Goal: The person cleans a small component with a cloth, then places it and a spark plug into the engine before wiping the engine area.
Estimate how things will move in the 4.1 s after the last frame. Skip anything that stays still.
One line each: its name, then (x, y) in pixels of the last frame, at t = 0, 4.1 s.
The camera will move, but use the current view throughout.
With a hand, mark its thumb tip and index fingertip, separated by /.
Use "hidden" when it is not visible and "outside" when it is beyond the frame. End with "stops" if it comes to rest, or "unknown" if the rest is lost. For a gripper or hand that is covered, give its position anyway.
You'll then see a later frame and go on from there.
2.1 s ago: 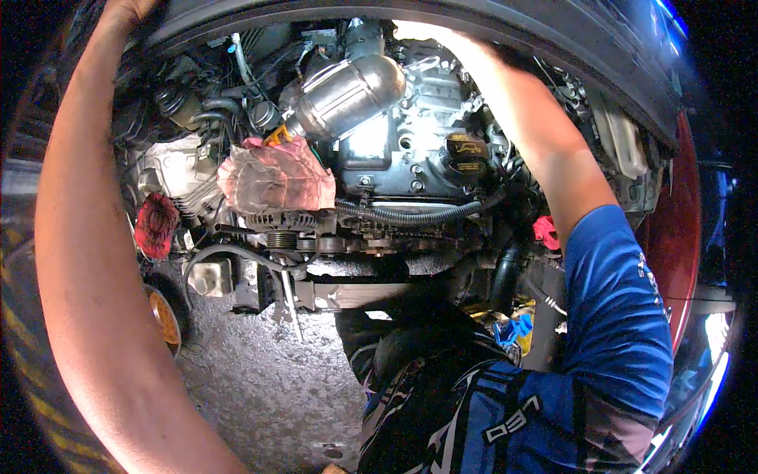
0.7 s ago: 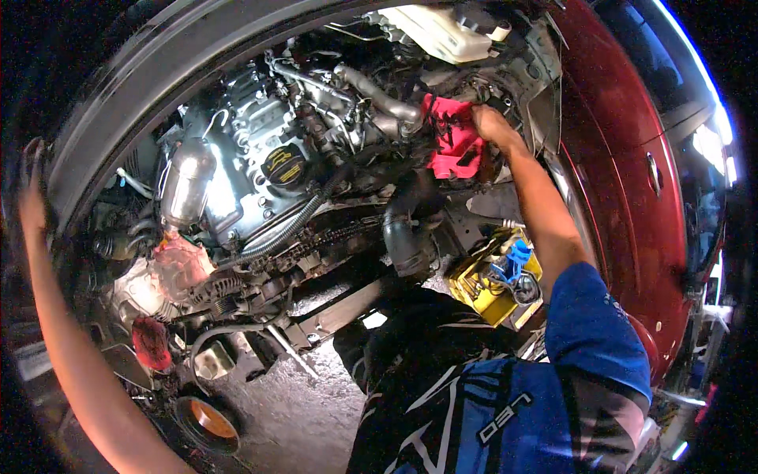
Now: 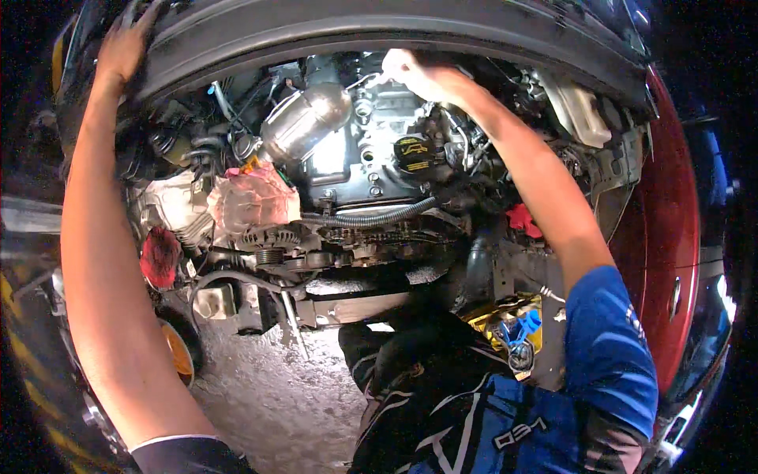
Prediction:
left hand: (132, 35)/(154, 1) outside
right hand: (380, 72)/(381, 77) (365, 93)/(357, 77)

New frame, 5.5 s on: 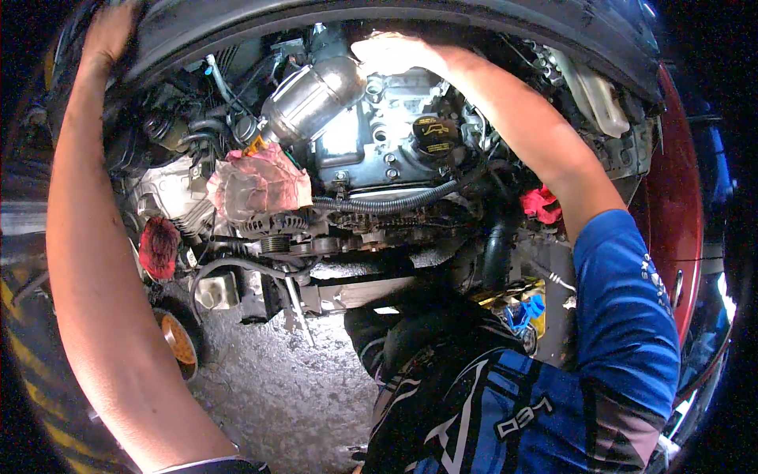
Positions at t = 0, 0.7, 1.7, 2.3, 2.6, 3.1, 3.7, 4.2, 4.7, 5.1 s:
right hand: (367, 67)/(359, 50) (362, 68)/(357, 53) (396, 64)/(412, 57) (564, 172)/(572, 168) (564, 165)/(564, 170) (513, 134)/(508, 121) (398, 109)/(397, 94) (398, 115)/(375, 87) (395, 99)/(396, 88) (407, 99)/(401, 74)

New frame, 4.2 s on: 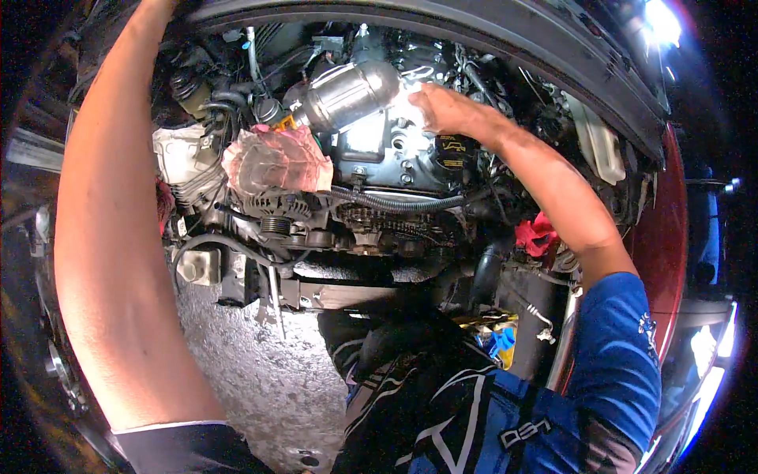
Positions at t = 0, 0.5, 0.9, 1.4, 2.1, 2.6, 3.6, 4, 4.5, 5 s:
stained pink cloth: (277, 162) (277, 162) (277, 162) (277, 162) (340, 241) (283, 260) (268, 241) (295, 259) (290, 252) (308, 190)
left hand: outside outside outside (285, 115)/(262, 83) (350, 288)/(304, 222) (233, 242)/(254, 250) (252, 270)/(268, 254) (259, 253)/(298, 230) (278, 265)/(293, 237) (315, 213)/(288, 161)
right hand: (423, 129)/(407, 99) (422, 114)/(424, 104) (436, 116)/(436, 92) (565, 300)/(558, 278) (336, 296)/(341, 253) (306, 281)/(301, 242) (275, 281)/(270, 251) (306, 281)/(310, 255) (303, 314)/(295, 276) (378, 281)/(370, 270)

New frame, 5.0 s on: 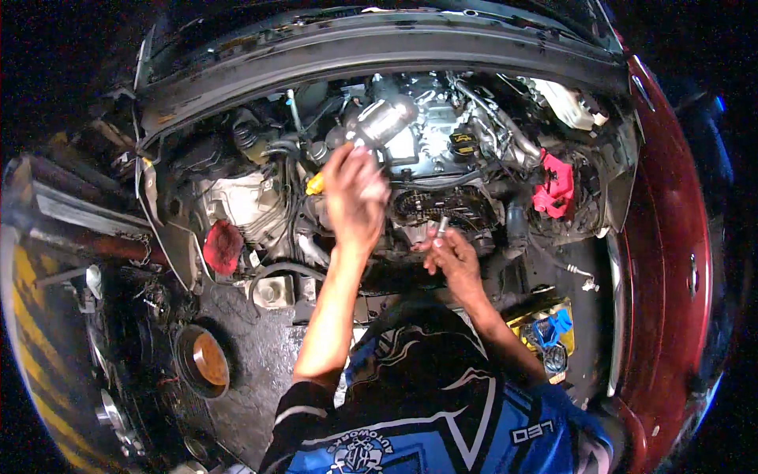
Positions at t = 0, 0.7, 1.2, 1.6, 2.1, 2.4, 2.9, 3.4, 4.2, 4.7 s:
stained pink cloth: (377, 184) (376, 165) (376, 165) (376, 165) (376, 165) (376, 165) (364, 162) (326, 269) (311, 274) (363, 157)
deep steel socket: (442, 228) (496, 262) (497, 272) (494, 259) (474, 226) (467, 233) hidden hidden (289, 252) (275, 260)
yellow-handled ratchet wrench: hidden (291, 23) (292, 19) (352, 111) (433, 248) (439, 250) (336, 323) (334, 305) (331, 278) (321, 280)
left hand: (391, 182)/(373, 151) (288, 20)/(282, 19) (286, 22)/(286, 17) (348, 119)/(351, 122) (435, 224)/(447, 219) (441, 237)/(448, 224) (329, 313)/(302, 287) (342, 295)/(300, 273) (344, 298)/(341, 298) (336, 299)/(326, 288)
right hand: (437, 241)/(430, 237) (489, 270)/(486, 265) (495, 274)/(491, 268) (493, 264)/(491, 254) (483, 225)/(473, 220) (473, 231)/(455, 229) (385, 177)/(383, 167) (340, 261)/(333, 244) (331, 275)/(312, 245) (385, 195)/(367, 177)

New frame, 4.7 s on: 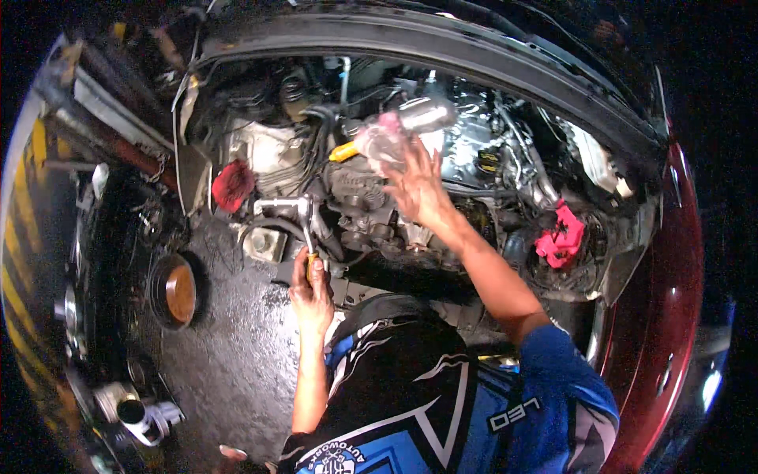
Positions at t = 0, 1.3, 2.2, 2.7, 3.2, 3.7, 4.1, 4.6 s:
yellow-handled ratchet wrench: (310, 239) (498, 147) (487, 137) (489, 143) (492, 151) (495, 159) (498, 191) (499, 165)
left hand: (318, 261)/(312, 249) (335, 397)/(334, 400) (328, 373)/(333, 378) (337, 376)/(342, 379) (332, 375)/(339, 376) (325, 377)/(332, 367) (306, 334)/(312, 336) (300, 338)/(309, 337)
right hand: (397, 183)/(386, 160) (460, 135)/(460, 132) (469, 144)/(465, 134) (460, 146)/(457, 137) (464, 144)/(462, 137) (467, 159)/(474, 139) (459, 161)/(472, 166) (464, 167)/(471, 145)

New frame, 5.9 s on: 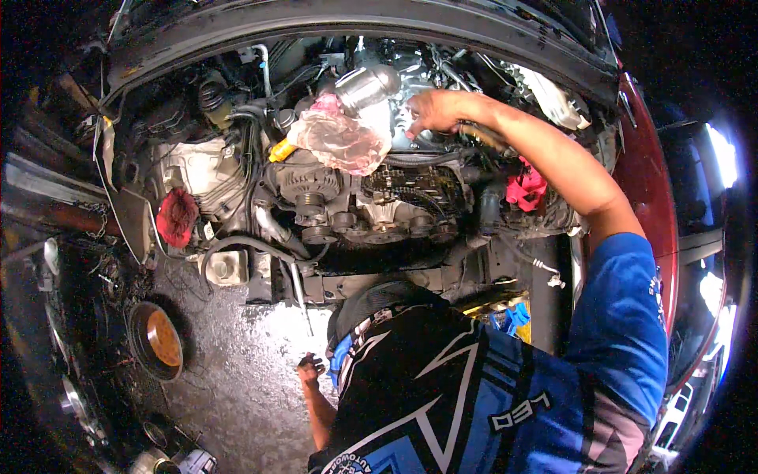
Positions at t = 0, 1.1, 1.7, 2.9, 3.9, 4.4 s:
yellow-handled ratchet wrench: (467, 128) (465, 143) (452, 125) (409, 209) outside hidden
left hand: (309, 353)/(314, 350) (304, 351)/(310, 353) (306, 355)/(311, 352) (312, 271)/(297, 249) (260, 309)/(262, 310) (262, 318)/(257, 315)
right hand: (419, 138)/(421, 120) (419, 135)/(423, 113) (417, 133)/(408, 111) (361, 218)/(363, 202) outside outside

